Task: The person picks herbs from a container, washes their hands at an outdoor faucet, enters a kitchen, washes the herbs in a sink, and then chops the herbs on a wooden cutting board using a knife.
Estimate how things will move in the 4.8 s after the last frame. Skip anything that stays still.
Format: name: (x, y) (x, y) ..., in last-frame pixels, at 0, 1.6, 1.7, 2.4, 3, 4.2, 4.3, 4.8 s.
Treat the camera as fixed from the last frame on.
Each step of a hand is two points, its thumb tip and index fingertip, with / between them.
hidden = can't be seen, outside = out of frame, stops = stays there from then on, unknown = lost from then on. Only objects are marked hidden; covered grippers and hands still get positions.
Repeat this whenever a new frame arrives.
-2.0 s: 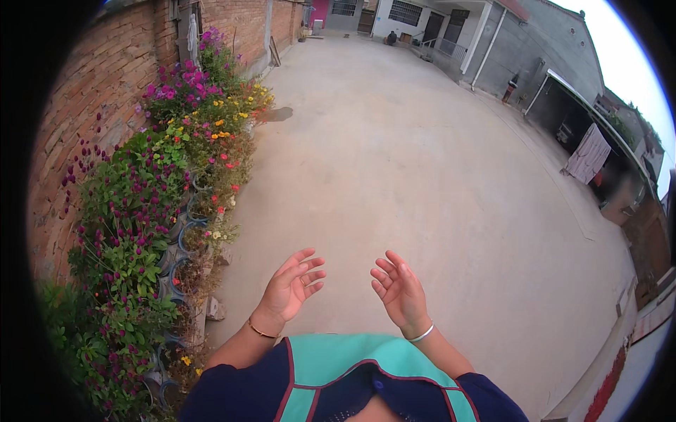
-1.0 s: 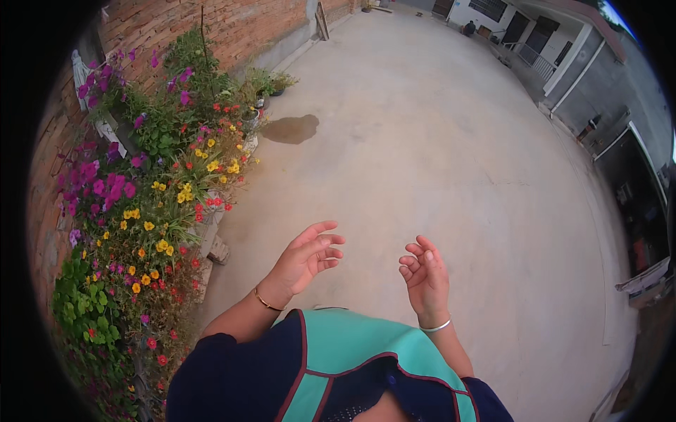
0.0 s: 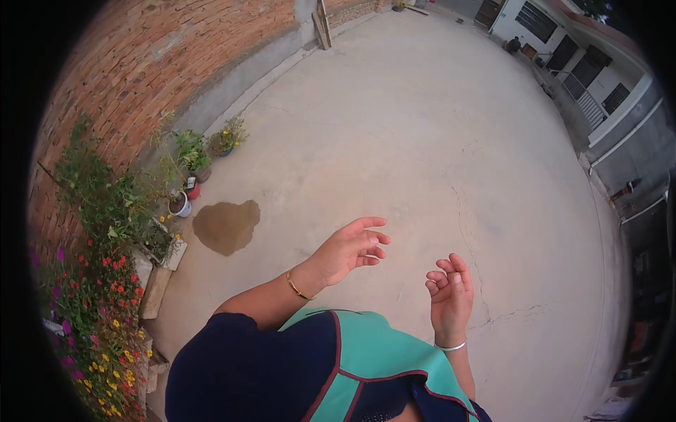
left hand: (375, 239)/(385, 224) (434, 21)/(433, 21) (435, 20)/(433, 21) (449, 17)/(449, 18) (452, 14)/(452, 15) (448, 9)/(448, 10) (447, 8)/(446, 8) (444, 5)/(444, 5)
right hand: (457, 272)/(453, 254) (451, 24)/(449, 24) (451, 24)/(449, 24) (459, 20)/(458, 20) (457, 17)/(456, 17) (452, 10)/(451, 10) stops

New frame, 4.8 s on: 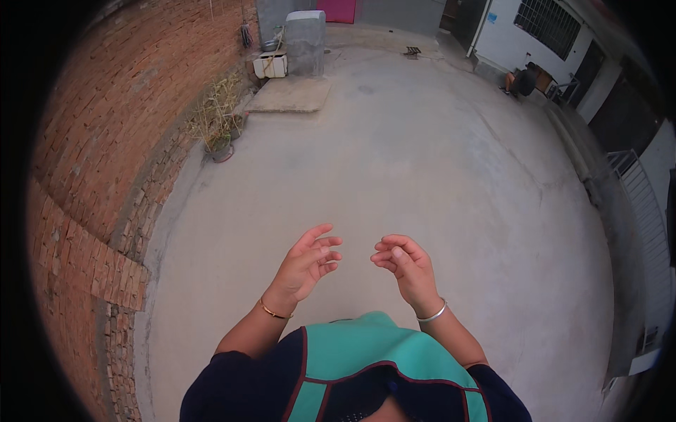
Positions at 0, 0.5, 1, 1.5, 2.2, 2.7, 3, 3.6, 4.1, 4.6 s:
left hand: (324, 246)/(329, 226) (349, 84)/(349, 83) (359, 40)/(359, 40) (357, 27)/(355, 28) (357, 16)/(356, 17) (334, 10)/(332, 10) (317, 9)/(316, 9) (283, 25)/(281, 27) (275, 51)/(275, 53) (268, 39)/(266, 42)
right hand: (395, 247)/(383, 239) (380, 78)/(373, 79) (385, 41)/(381, 42) (374, 24)/(371, 25) (365, 15)/(363, 15) (338, 8)/(336, 8) (320, 7)/(318, 8) (281, 24)/(280, 26) (270, 47)/(270, 49) (267, 37)/(267, 41)

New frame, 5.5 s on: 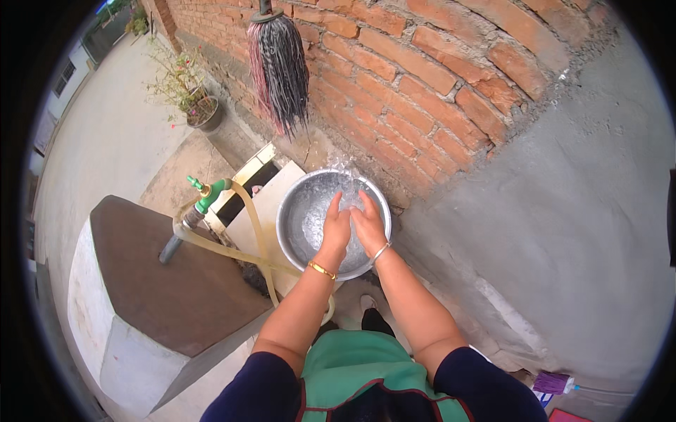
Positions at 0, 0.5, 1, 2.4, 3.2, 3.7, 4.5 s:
left hand: (346, 198)/(347, 188) (434, 325)/(441, 315) outside unknown
right hand: (357, 204)/(360, 196) (411, 334)/(427, 317) unknown

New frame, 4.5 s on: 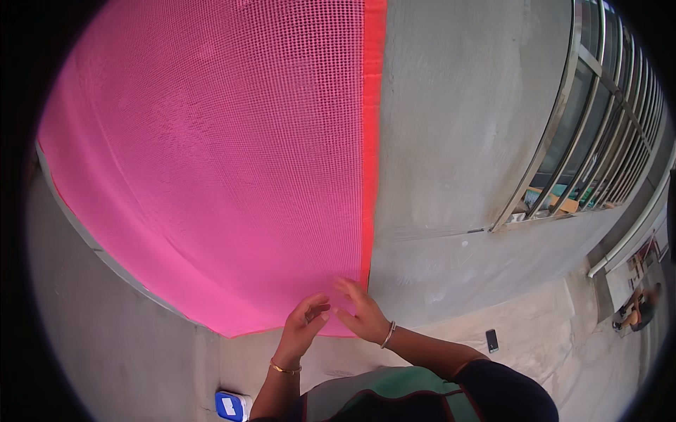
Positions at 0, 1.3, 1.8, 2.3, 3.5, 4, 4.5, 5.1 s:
pink mesh door curtain: (232, 158) (214, 135) (287, 189) stops
bunch of green chives: hidden (376, 82) (376, 82) (376, 82) (376, 82) (378, 84) (378, 87) (412, 69)
left hand: (326, 317)/(325, 296) (208, 119)/(205, 114) (271, 88)/(281, 84) (321, 69)/(331, 69) (378, 60)/(382, 62) (374, 80)/(372, 81) (377, 84)/(375, 88) (400, 69)/(399, 71)
right hand: (336, 310)/(338, 281) (265, 117)/(268, 114) (297, 85)/(293, 85) (336, 71)/(334, 71) (384, 62)/(383, 61) (377, 85)/(376, 87) (379, 84)/(376, 86) (402, 73)/(399, 76)

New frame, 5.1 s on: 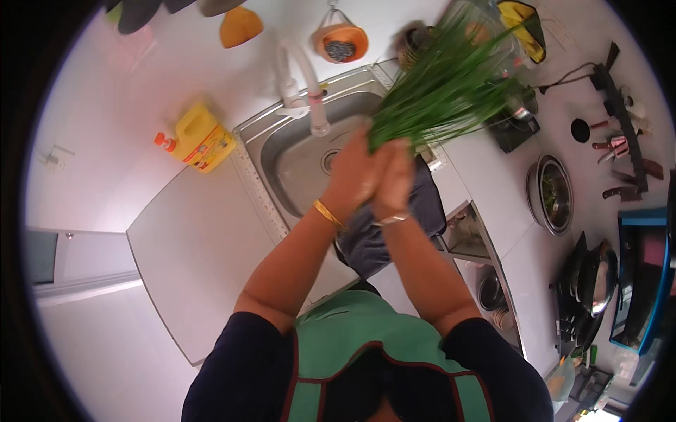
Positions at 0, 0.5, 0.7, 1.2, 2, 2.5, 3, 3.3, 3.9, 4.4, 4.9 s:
bunch of green chives: (428, 105) (366, 167) (385, 232) (521, 380) outside outside stops
left hand: (379, 156)/(366, 148) (361, 189)/(358, 186) (393, 235)/(393, 238) (512, 401)/(510, 397) outside outside outside/(546, 419) (577, 377)/(580, 371) (595, 340)/(596, 338) (603, 344)/(604, 343) (602, 341)/(602, 340)
right hand: (384, 155)/(366, 163) (366, 180)/(353, 184) (394, 231)/(386, 234) (512, 406)/(508, 398) outside outside outside (537, 421)/(541, 421) (588, 369)/(592, 367) (600, 350)/(601, 350) (592, 371)/(594, 368)

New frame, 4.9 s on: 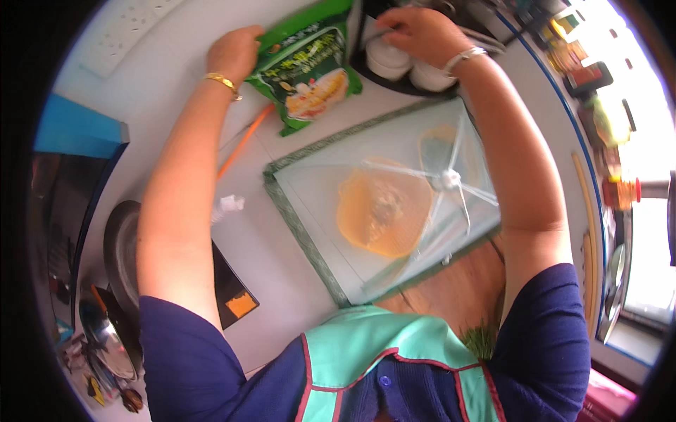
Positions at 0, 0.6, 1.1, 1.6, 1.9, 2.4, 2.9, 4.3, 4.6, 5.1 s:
green food bag: (304, 65) (316, 65) (315, 65) (315, 68) (314, 59) (315, 64) (311, 78) (316, 60) (318, 55) (318, 72)
mesh food cover: (391, 200) (395, 202) (378, 207) (335, 201) (324, 203) (326, 205) (335, 200) (342, 204) stops
left hand: (258, 41)/(260, 34) (269, 32)/(269, 25) (268, 31)/(269, 25) (270, 32)/(270, 24) (268, 34)/(269, 29) (266, 35)/(269, 29) (262, 42)/(263, 37) (266, 26)/(270, 20) (259, 16)/(262, 12) (339, 45)/(347, 28)
right hand: (394, 47)/(388, 30) (422, 179)/(421, 171) (354, 176)/(354, 158) (439, 153)/(438, 160) (436, 137)/(431, 143) (436, 152)/(439, 148) (454, 200)/(452, 192) (342, 302)/(337, 289) (357, 312)/(353, 298) (425, 322)/(424, 309)

